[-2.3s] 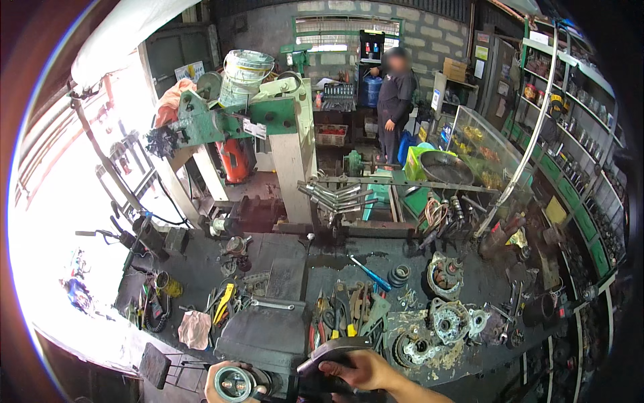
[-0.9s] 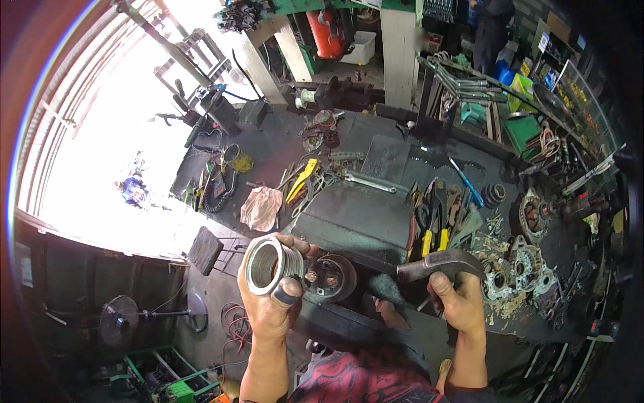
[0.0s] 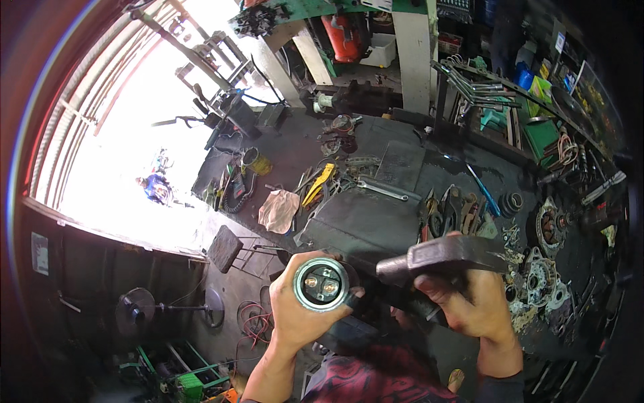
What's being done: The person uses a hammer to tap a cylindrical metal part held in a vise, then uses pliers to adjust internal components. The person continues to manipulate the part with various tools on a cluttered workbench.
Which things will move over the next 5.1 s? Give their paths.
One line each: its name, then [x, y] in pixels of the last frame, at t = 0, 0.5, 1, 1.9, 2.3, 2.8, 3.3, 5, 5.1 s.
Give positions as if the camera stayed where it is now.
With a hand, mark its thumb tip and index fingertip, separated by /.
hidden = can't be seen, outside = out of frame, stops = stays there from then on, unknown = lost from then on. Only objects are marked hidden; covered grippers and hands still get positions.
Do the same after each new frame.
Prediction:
claw hammer with blue handle: [445, 255] [459, 141] [453, 227] [449, 259] [425, 252] [386, 212] [449, 239] [356, 372] [355, 354]
grooved metal pulley sleeve: [321, 284] [332, 282] [250, 279] [312, 288] [329, 283] [337, 279] [292, 263] [274, 271] [275, 268]
left hand: [358, 295]/[329, 258] [361, 294]/[334, 256] [268, 303]/[257, 233] [360, 314]/[321, 256] [363, 296]/[334, 259] [363, 295]/[337, 256] [336, 272]/[297, 240] [305, 276]/[282, 253] [306, 271]/[283, 251]
right hand: [413, 287]/[420, 259] [443, 195]/[417, 154] [434, 248]/[432, 234] [423, 275]/[427, 258] [383, 292]/[391, 256] [353, 261]/[349, 217] [442, 254]/[439, 237] [326, 366]/[340, 354] [332, 351]/[349, 335]

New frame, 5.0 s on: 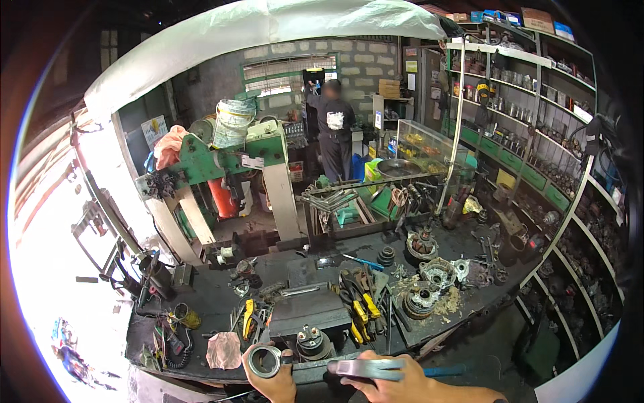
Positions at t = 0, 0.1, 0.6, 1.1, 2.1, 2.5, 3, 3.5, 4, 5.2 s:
claw hammer with blue handle: [370, 370] [360, 371] [360, 361] [362, 358] [363, 359] [366, 358] [366, 358] [368, 358] [375, 359] [373, 360]
grooved metal pulley sleeve: [265, 361] [264, 359] [262, 354] [260, 356] [250, 347] [301, 282] [370, 188] [261, 336] [274, 361] [273, 364]
left hand: [289, 349]/[263, 347] [287, 347]/[263, 345] [289, 344]/[261, 344] [285, 344]/[256, 345] [268, 339]/[239, 327] [343, 235]/[328, 177] [365, 215]/[355, 168] [290, 331]/[258, 319] [300, 350]/[264, 348] [295, 353]/[263, 351]
right hand: [350, 384]/[350, 370] [344, 380]/[345, 364] [344, 375]/[346, 363] [350, 373]/[344, 366] [349, 375]/[349, 360] [351, 375]/[351, 361] [356, 370]/[354, 362] [357, 372]/[357, 362] [361, 380]/[357, 368] [359, 375]/[356, 356]

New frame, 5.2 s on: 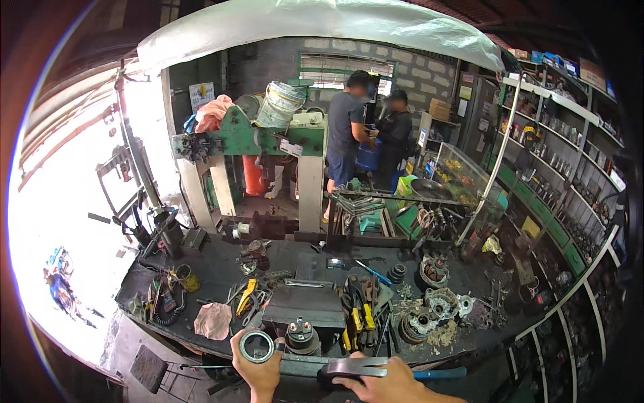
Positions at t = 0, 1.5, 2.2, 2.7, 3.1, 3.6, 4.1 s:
claw hammer with blue handle: [354, 370] [357, 362] [356, 363] [386, 351] [360, 364] [353, 369] [374, 347]
grooved metal pulley sleeve: [257, 347] [254, 341] [256, 340] [262, 339] [265, 337] [270, 333] [269, 333]
right hand: [336, 380]/[339, 362] [332, 379]/[339, 363] [339, 375]/[344, 361] [365, 370]/[361, 356] [347, 379]/[354, 368] [354, 373]/[352, 363] [355, 370]/[349, 356]

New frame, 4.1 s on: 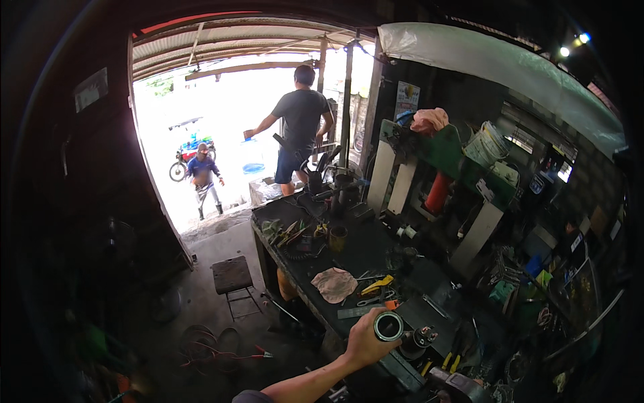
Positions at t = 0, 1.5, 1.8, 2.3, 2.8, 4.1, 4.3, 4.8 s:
claw hammer with blue handle: [461, 385] [426, 397] [422, 397] [423, 399] [439, 395] [439, 387] stops
grooved metal pulley sleeve: [388, 325] [390, 307] [404, 314] [404, 306] [404, 316] [389, 316] [402, 318] [429, 334]
left hand: [399, 339]/[387, 311] [394, 327]/[392, 290] [407, 333]/[405, 296] [408, 322]/[399, 287] [408, 330]/[406, 307] [373, 308]/[393, 307] [405, 333]/[391, 305] [431, 359]/[421, 309]
right hand: [433, 394]/[438, 381] [406, 396]/[415, 390] [404, 399]/[408, 389] [404, 402]/[413, 393] outside/[422, 394] [426, 396]/[429, 389] [427, 395]/[430, 388] [422, 398]/[424, 391]

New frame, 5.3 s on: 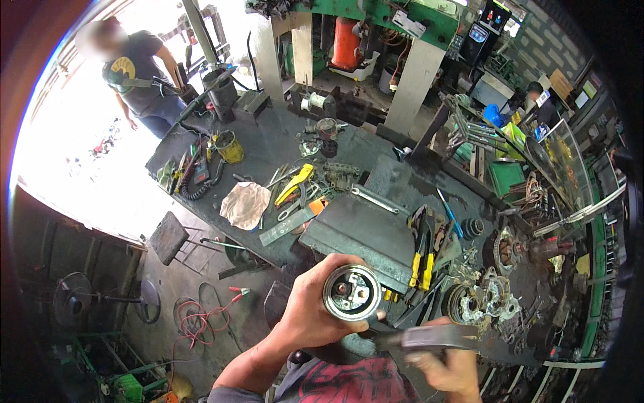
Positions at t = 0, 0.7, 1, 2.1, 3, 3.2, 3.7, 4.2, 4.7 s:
claw hammer with blue handle: [433, 339] [478, 329] [546, 307] [428, 236] [378, 213] [367, 217] [355, 228] [356, 277] [370, 278]
grooved metal pulley sleeve: [352, 292] [352, 288] [353, 288] [354, 292] [368, 291] [370, 291] [371, 290] [372, 287] [375, 283]
left hand: [375, 321]/[363, 266] [370, 317]/[361, 262] [367, 316]/[361, 262] [373, 308]/[354, 259] [381, 303]/[361, 257] [389, 302]/[364, 257] [377, 314]/[372, 258] [370, 324]/[377, 261] [372, 317]/[376, 268]
right hand: [405, 357]/[419, 335] [421, 352]/[462, 306] [456, 331]/[481, 298] [398, 270]/[398, 239] [348, 261]/[353, 232] [348, 263]/[352, 234] [336, 285]/[340, 262] [354, 297]/[330, 279] [339, 328]/[342, 285]

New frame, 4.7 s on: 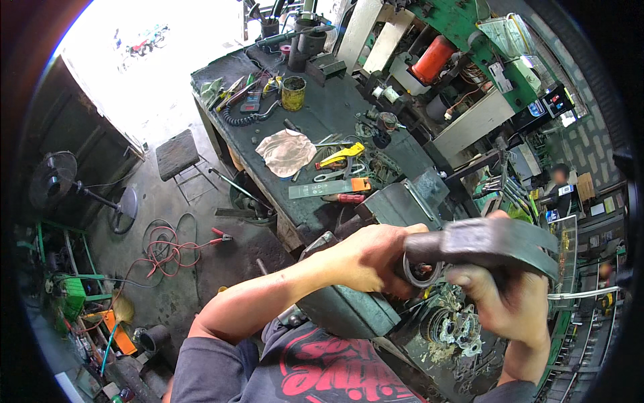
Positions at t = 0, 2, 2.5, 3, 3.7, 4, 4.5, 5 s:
claw hammer with blue handle: [483, 244] [458, 338] [471, 320] [508, 284] [499, 250] [500, 209] [486, 180] [463, 206]
grooved metal pulley sleeve: [423, 266] [403, 263] [401, 265] [397, 267] [394, 272] [396, 275] [406, 276] [405, 280]
left hand: [408, 296]/[428, 253] [393, 290]/[420, 251] [395, 297]/[416, 254] [390, 299]/[412, 255] [387, 302]/[411, 253] [389, 304]/[419, 252] [396, 306]/[421, 254] [393, 309]/[424, 254]
right hand: [440, 282]/[449, 246] [421, 338]/[444, 328] [444, 327]/[460, 314] [476, 299]/[483, 277] [475, 265]/[475, 242] [470, 239]/[465, 222] [450, 221]/[448, 203] [432, 249]/[434, 218]

